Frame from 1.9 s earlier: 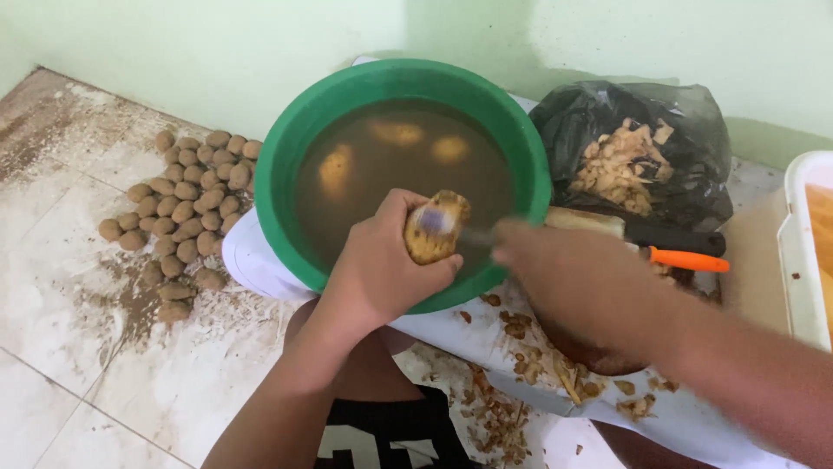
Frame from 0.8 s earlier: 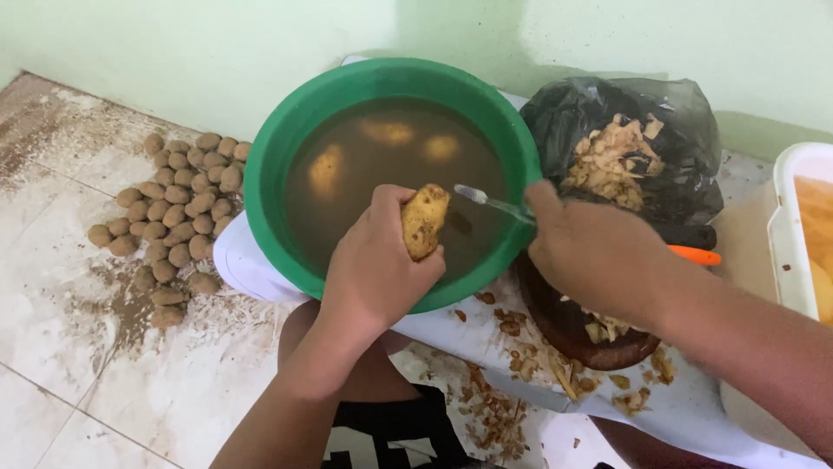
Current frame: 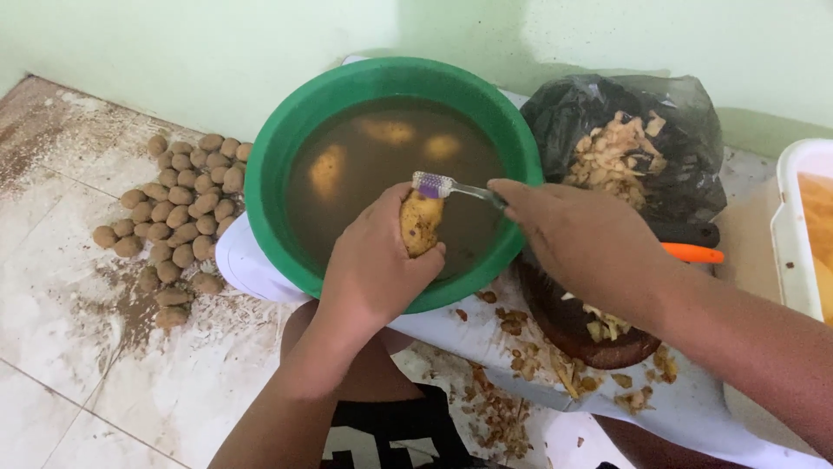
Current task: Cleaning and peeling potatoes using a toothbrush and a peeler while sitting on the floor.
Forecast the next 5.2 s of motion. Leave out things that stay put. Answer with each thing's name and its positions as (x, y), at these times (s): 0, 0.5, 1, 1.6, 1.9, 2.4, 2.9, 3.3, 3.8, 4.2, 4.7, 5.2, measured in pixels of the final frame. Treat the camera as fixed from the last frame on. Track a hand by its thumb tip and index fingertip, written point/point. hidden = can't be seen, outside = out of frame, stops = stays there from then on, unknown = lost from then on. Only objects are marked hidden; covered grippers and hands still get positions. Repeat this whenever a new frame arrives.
yellow partly scrubbed potato: (420, 221) (417, 219) (414, 211) (418, 220) (418, 212) (403, 209) (403, 211) (406, 208) (416, 208) (381, 197) (395, 211) (399, 215)
toothbrush with purple and white bristles: (485, 197) (473, 226) (461, 250) (476, 217) (463, 246) (473, 217) (488, 189) (493, 190) (489, 224) (502, 170) (481, 201) (482, 206)
left hand: (434, 253)/(417, 189) (433, 254)/(420, 192) (435, 252)/(413, 191) (439, 255)/(418, 198) (436, 254)/(420, 192) (425, 253)/(408, 176) (425, 251)/(407, 181) (426, 257)/(402, 165) (419, 250)/(413, 178) (373, 212)/(378, 164) (396, 232)/(396, 173) (399, 239)/(401, 182)
right hand: (519, 219)/(503, 184) (522, 260)/(488, 216) (515, 287)/(474, 234) (528, 247)/(499, 224) (508, 272)/(482, 231) (519, 243)/(488, 206) (519, 216)/(507, 179) (520, 215)/(508, 182) (520, 232)/(499, 206) (541, 195)/(530, 172) (515, 226)/(492, 189) (519, 227)/(496, 189)

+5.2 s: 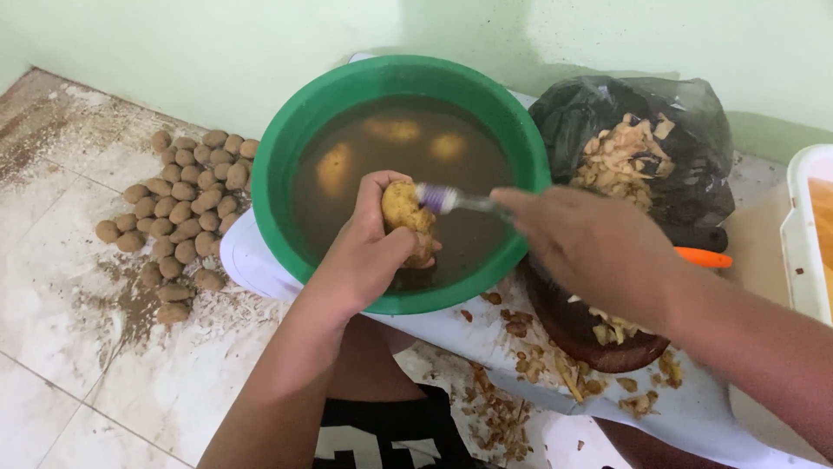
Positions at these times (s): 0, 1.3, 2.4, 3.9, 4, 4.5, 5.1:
yellow partly scrubbed potato: (406, 215) (411, 210) (422, 212) (424, 213) (421, 215) (419, 214) (416, 209)
toothbrush with purple and white bristles: (489, 207) (501, 201) (475, 235) (470, 250) (492, 203) (491, 204) (501, 190)
left hand: (405, 239)/(409, 182) (419, 237)/(408, 180) (424, 251)/(429, 179) (436, 263)/(425, 174) (433, 258)/(420, 170) (434, 244)/(419, 187) (422, 260)/(416, 160)
right hand: (526, 229)/(504, 190) (557, 223)/(527, 203) (534, 256)/(500, 221) (538, 293)/(497, 239) (554, 241)/(524, 189) (551, 240)/(523, 192) (541, 223)/(521, 189)

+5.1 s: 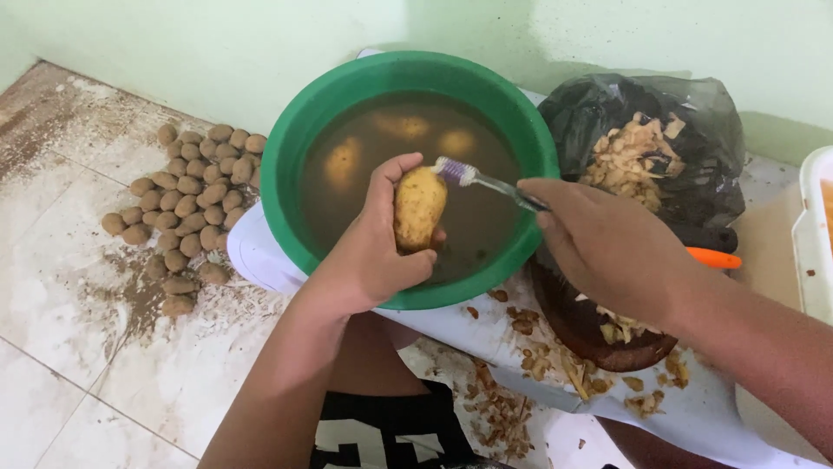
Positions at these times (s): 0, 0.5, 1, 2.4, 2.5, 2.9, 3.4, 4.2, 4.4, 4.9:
yellow partly scrubbed potato: (419, 207) (428, 208) (414, 211) (428, 217) (429, 223) (430, 213) (438, 227) (431, 221) (433, 220) (431, 206)
toothbrush with purple and white bristles: (505, 189) (476, 241) (512, 184) (478, 245) (494, 201) (485, 227) (506, 218) (491, 213) (484, 225) (520, 164)
left hand: (424, 258)/(420, 158) (437, 259)/(432, 168) (432, 236)/(425, 180) (425, 253)/(434, 190) (424, 256)/(439, 194) (432, 248)/(433, 184) (450, 263)/(443, 201) (446, 247)/(423, 190) (452, 249)/(432, 193) (438, 236)/(423, 173)
right hand: (545, 223)/(525, 188) (527, 270)/(493, 233) (544, 210)/(543, 179) (513, 270)/(497, 230) (529, 223)/(525, 195) (518, 253)/(510, 213) (540, 224)/(524, 199) (535, 249)/(509, 206) (533, 259)/(501, 214) (556, 198)/(543, 151)

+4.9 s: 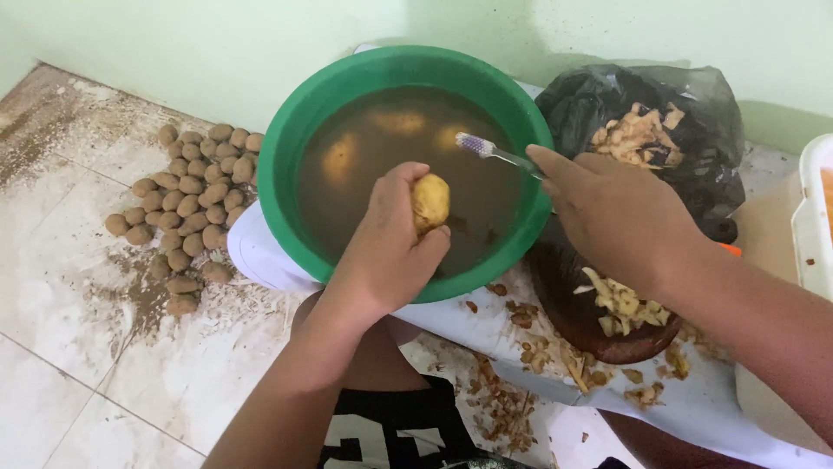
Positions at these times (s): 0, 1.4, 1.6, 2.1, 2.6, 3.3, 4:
yellow partly scrubbed potato: (429, 203) (437, 191) (445, 186) (449, 201) (440, 205) (445, 204) (442, 196)
toothbrush with purple and white bristles: (518, 162) (536, 178) (526, 168) (490, 204) (508, 189) (501, 198) (534, 171)
left hand: (437, 233)/(422, 170) (436, 221)/(429, 159) (457, 230)/(433, 154) (474, 238)/(428, 156) (464, 237)/(436, 175) (464, 240)/(440, 178) (459, 225)/(431, 176)
right hand: (554, 195)/(541, 148) (582, 198)/(568, 173) (565, 184)/(549, 148) (535, 224)/(521, 216) (559, 222)/(530, 195) (549, 230)/(527, 201) (561, 197)/(555, 164)

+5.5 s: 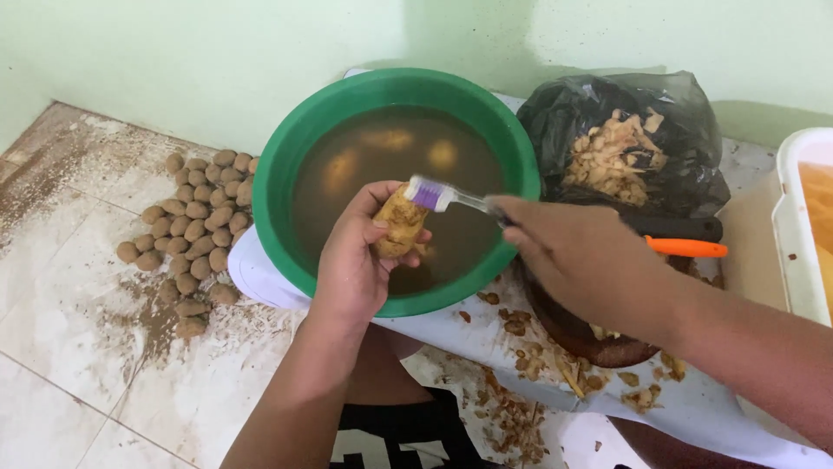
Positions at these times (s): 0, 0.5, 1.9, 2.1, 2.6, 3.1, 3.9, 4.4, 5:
yellow partly scrubbed potato: (401, 221) (418, 219) (413, 220) (421, 219) (424, 218) (427, 218) (419, 228) (420, 229) (415, 210)
toothbrush with purple and white bristles: (482, 206) (510, 178) (489, 206) (480, 218) (492, 202) (478, 228) (478, 237) (491, 206) (501, 203)
left hand: (379, 233)/(405, 189) (442, 249)/(431, 192) (424, 248)/(407, 187) (432, 250)/(400, 193) (429, 257)/(393, 161) (433, 258)/(406, 169) (437, 254)/(392, 161) (436, 256)/(399, 169) (433, 231)/(408, 189)
right hand: (514, 237)/(490, 203) (535, 203)/(522, 180) (522, 232)/(502, 203) (512, 238)/(493, 205) (534, 233)/(513, 196) (512, 245)/(498, 216) (511, 263)/(495, 230) (522, 233)/(511, 199) (540, 223)/(509, 187)

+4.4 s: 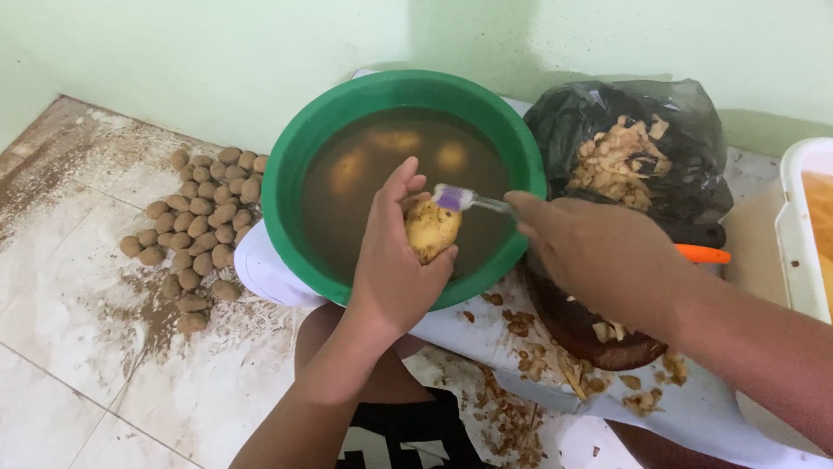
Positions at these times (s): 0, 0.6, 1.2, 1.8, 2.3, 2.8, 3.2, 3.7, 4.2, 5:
yellow partly scrubbed potato: (431, 228) (426, 209) (422, 212) (427, 216) (426, 212) (428, 215) (426, 237) (423, 235) (423, 232) (405, 211)
toothbrush with purple and white bristles: (501, 207) (511, 204) (504, 181) (499, 192) (478, 225) (493, 203) (486, 221) (488, 220) (507, 188) (513, 179)
left hand: (445, 255)/(411, 167) (443, 230)/(420, 188) (441, 237)/(395, 170) (448, 244)/(393, 174) (443, 240)/(413, 188) (446, 243)/(427, 168) (450, 251)/(446, 226) (445, 251)/(445, 221) (446, 252)/(442, 223) (424, 255)/(385, 164)
right hand: (532, 234)/(521, 201) (551, 225)/(521, 188) (540, 202)/(521, 167) (537, 220)/(516, 184) (533, 245)/(491, 209) (536, 227)/(512, 188) (539, 247)/(507, 201) (544, 245)/(508, 193) (553, 213)/(531, 168) (550, 204)/(537, 168)

